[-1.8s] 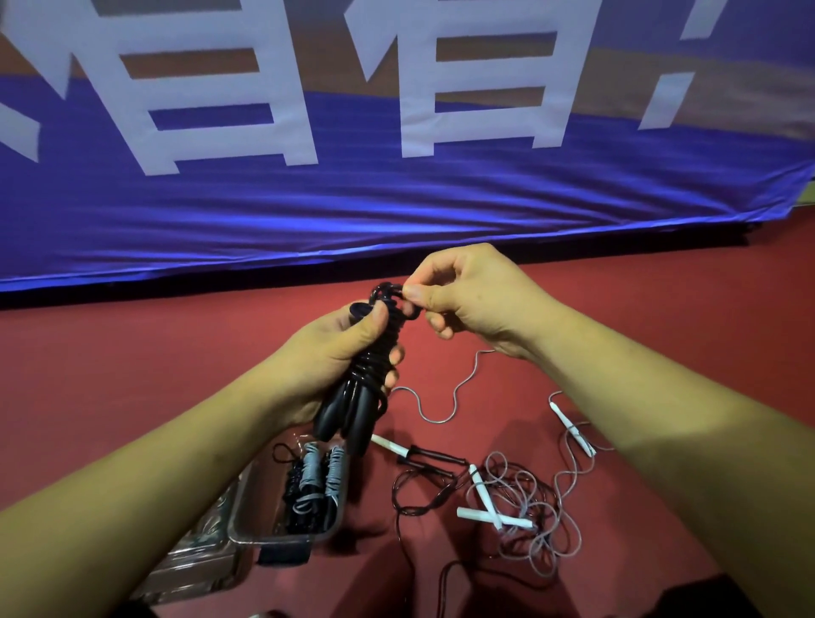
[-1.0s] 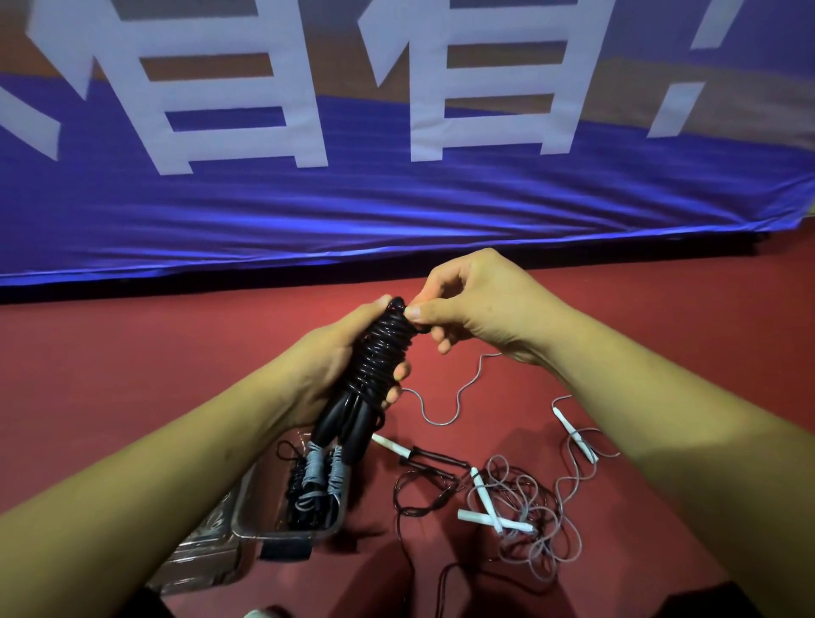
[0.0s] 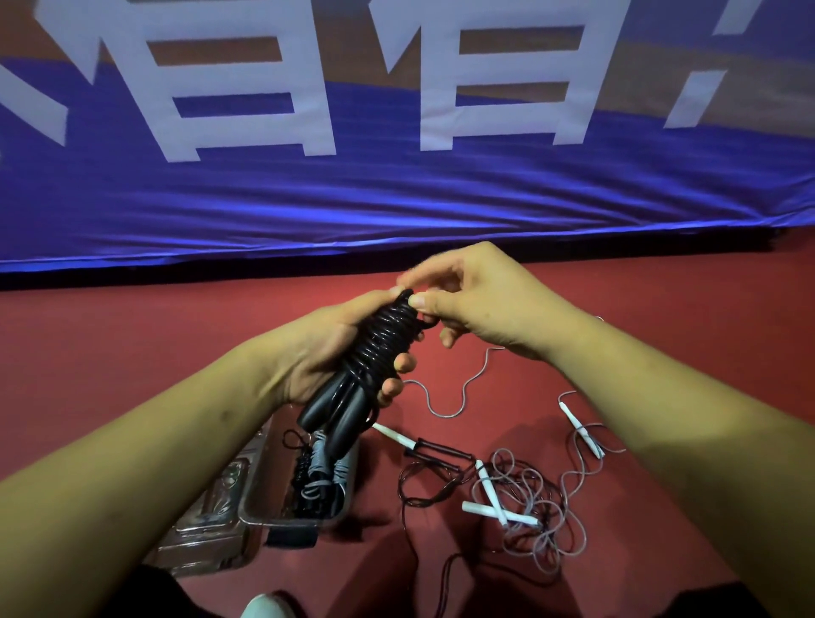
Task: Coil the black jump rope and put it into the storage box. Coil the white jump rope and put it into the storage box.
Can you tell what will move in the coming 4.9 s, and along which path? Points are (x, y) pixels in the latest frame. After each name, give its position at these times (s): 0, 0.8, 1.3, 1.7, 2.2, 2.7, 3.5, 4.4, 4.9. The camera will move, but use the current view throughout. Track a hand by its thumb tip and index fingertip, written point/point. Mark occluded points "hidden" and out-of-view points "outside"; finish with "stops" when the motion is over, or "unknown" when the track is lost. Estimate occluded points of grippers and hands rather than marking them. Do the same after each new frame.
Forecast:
black jump rope with thick handles: (369, 361) (349, 384) (344, 387) (338, 407) (334, 411) (308, 453) (317, 463) stops
white jump rope with gray cord: (396, 436) (396, 436) (396, 436) (396, 436) (396, 436) (396, 436) (397, 413) (326, 266) (414, 291)
left hand: (411, 298)/(422, 331) (419, 368)/(406, 364) (407, 372)/(408, 361) (402, 426)/(390, 385) (388, 420)/(373, 389) (322, 446)/(323, 437) (328, 390)/(337, 392) (340, 224)/(337, 246) (445, 300)/(429, 322)
right hand: (414, 304)/(401, 288) (392, 327)/(385, 325) (377, 314)/(390, 327) (399, 370)/(397, 370) (394, 343)/(393, 351) (413, 400)/(410, 406) (406, 428)/(407, 426) (442, 364)/(447, 376) (446, 309)/(461, 331)

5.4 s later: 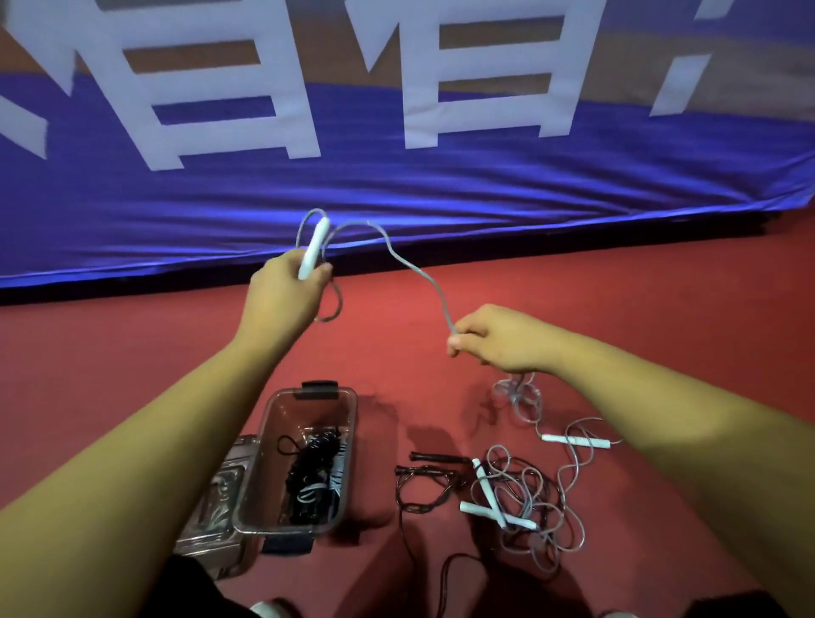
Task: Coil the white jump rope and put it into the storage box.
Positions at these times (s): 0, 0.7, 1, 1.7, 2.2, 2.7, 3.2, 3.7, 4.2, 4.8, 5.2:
white jump rope with gray cord: (307, 265) (350, 279) (291, 294) (304, 277) (340, 279) (257, 273) (375, 318) (304, 302) (285, 280) (368, 301) (296, 310)
left hand: (323, 266)/(315, 277) (373, 281)/(371, 292) (306, 306)/(306, 308) (321, 273)/(318, 273) (379, 283)/(370, 281) (284, 266)/(278, 282) (404, 322)/(387, 342) (326, 309)/(323, 312) (315, 265)/(306, 285) (397, 299)/(386, 313) (315, 311)/(307, 312)
right hand: (449, 337)/(452, 356) (421, 328)/(439, 340) (460, 361)/(462, 374) (440, 351)/(445, 355) (398, 332)/(400, 348) (455, 367)/(475, 378) (395, 336)/(405, 350) (430, 332)/(441, 353) (445, 352)/(472, 360) (396, 321)/(426, 341) (446, 344)/(476, 357)

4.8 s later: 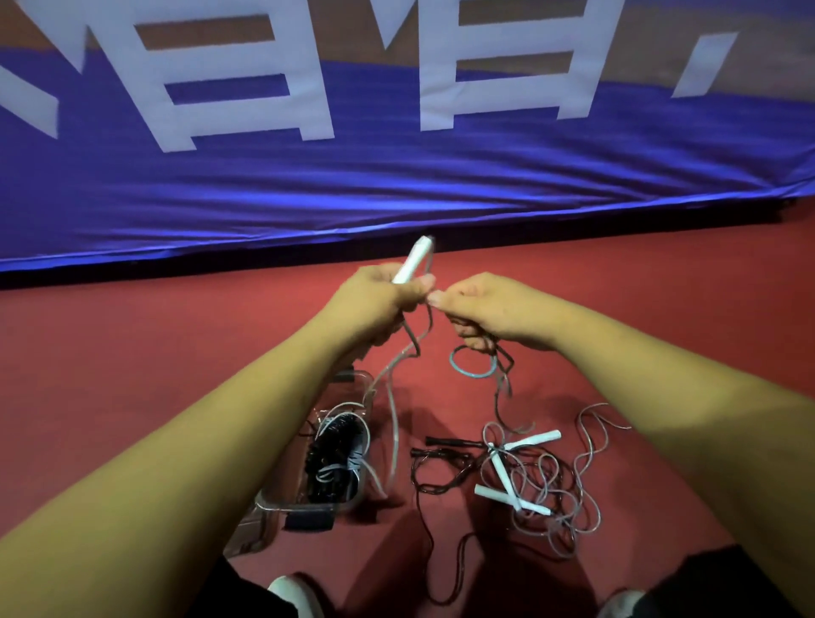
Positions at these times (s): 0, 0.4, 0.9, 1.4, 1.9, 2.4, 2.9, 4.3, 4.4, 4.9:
white jump rope with gray cord: (400, 280) (323, 290) (396, 284) (289, 274) (432, 302) (321, 253) (414, 280) (441, 356) (434, 352) (443, 328)
left hand: (428, 279)/(418, 292) (341, 292)/(333, 293) (429, 284)/(408, 301) (313, 255)/(310, 268) (469, 287)/(465, 312) (345, 235)/(345, 243) (448, 280)/(428, 301) (475, 342)/(492, 336) (469, 342)/(490, 331) (466, 343)/(491, 325)
right hand: (427, 301)/(458, 321) (473, 326)/(505, 338) (441, 321)/(468, 322) (508, 335)/(523, 338) (456, 310)/(460, 332) (533, 338)/(538, 351) (448, 296)/(462, 313) (469, 275)/(465, 296) (464, 287)/(458, 296) (484, 262)/(481, 268)

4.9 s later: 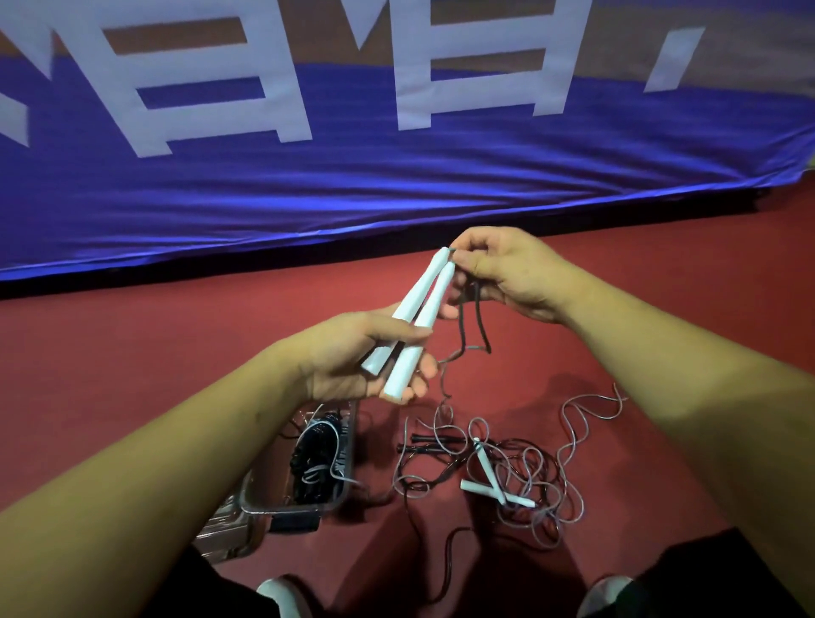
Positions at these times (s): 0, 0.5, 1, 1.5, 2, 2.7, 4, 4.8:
white jump rope with gray cord: (411, 325) (413, 308) (342, 225) (330, 247) (282, 225) (339, 290) (279, 237) (418, 436)
left hand: (432, 340)/(458, 321) (428, 335)/(449, 340) (364, 232)/(367, 239) (343, 227)/(377, 221) (312, 209)/(312, 224) (355, 304)/(346, 301) (306, 252)/(293, 252) (411, 440)/(419, 420)
right hand: (452, 259)/(447, 265) (462, 243)/(444, 253) (419, 266)/(411, 289) (373, 294)/(370, 319) (349, 319)/(349, 345) (420, 290)/(427, 303) (386, 319)/(376, 340) (425, 334)/(428, 343)

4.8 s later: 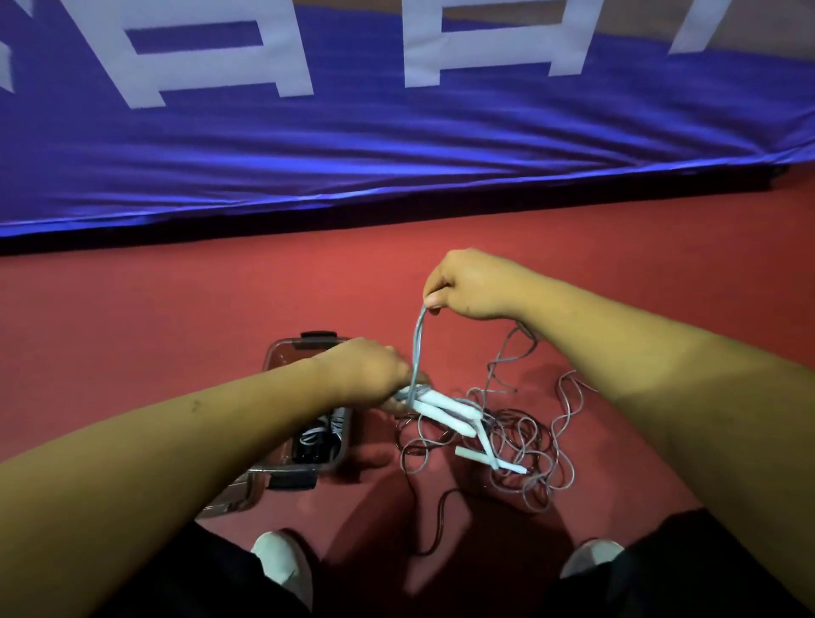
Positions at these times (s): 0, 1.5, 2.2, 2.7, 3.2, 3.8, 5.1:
white jump rope with gray cord: (415, 400) (411, 347) (419, 318) (388, 243) (362, 250) (392, 302) (394, 319)
left hand: (409, 404)/(417, 386) (407, 380)/(404, 350) (433, 329)/(430, 344) (390, 243)/(408, 231) (376, 246)/(360, 256) (424, 325)/(411, 310) (398, 342)/(402, 322)
right hand: (426, 298)/(428, 308) (419, 297)/(429, 307) (418, 285)/(421, 292) (416, 256)/(419, 288) (412, 272)/(417, 285) (401, 280)/(400, 282) (403, 267)/(405, 271)

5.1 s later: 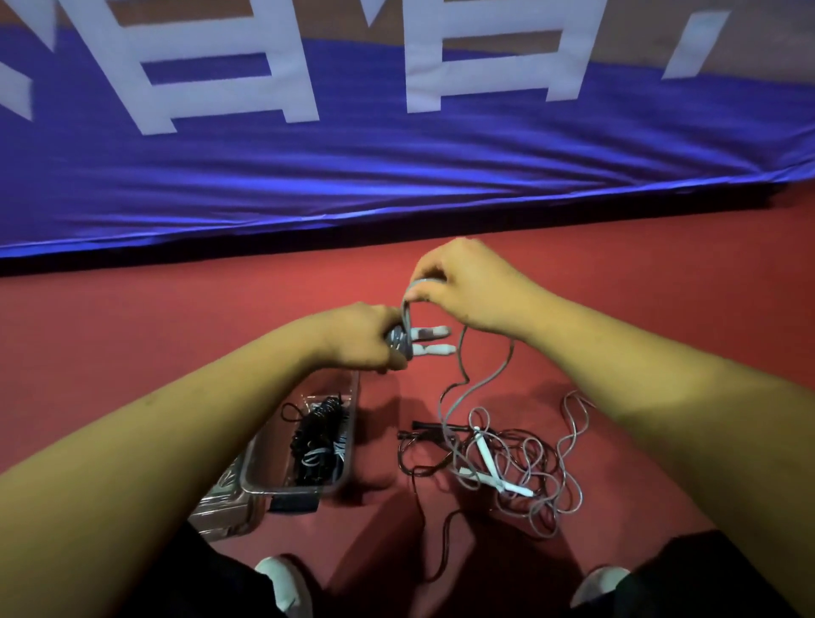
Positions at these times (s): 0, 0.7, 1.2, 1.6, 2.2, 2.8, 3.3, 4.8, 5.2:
white jump rope with gray cord: (397, 340) (406, 282) (366, 299) (404, 312) (371, 261) (400, 324) (379, 269) (384, 277) (358, 282)
left hand: (402, 363)/(406, 342) (426, 277)/(437, 259) (381, 320)/(373, 295) (437, 329)/(423, 326) (388, 251)/(385, 253) (438, 346)/(421, 328) (397, 248)/(408, 225) (416, 280)/(413, 277) (385, 298)/(365, 282)
right hand: (406, 288)/(408, 293) (423, 307)/(413, 313) (396, 311)/(418, 326) (420, 283)/(424, 281) (414, 303)/(398, 317) (414, 290)/(421, 299) (428, 258)/(431, 300) (416, 314)/(413, 333) (400, 321)/(413, 332)

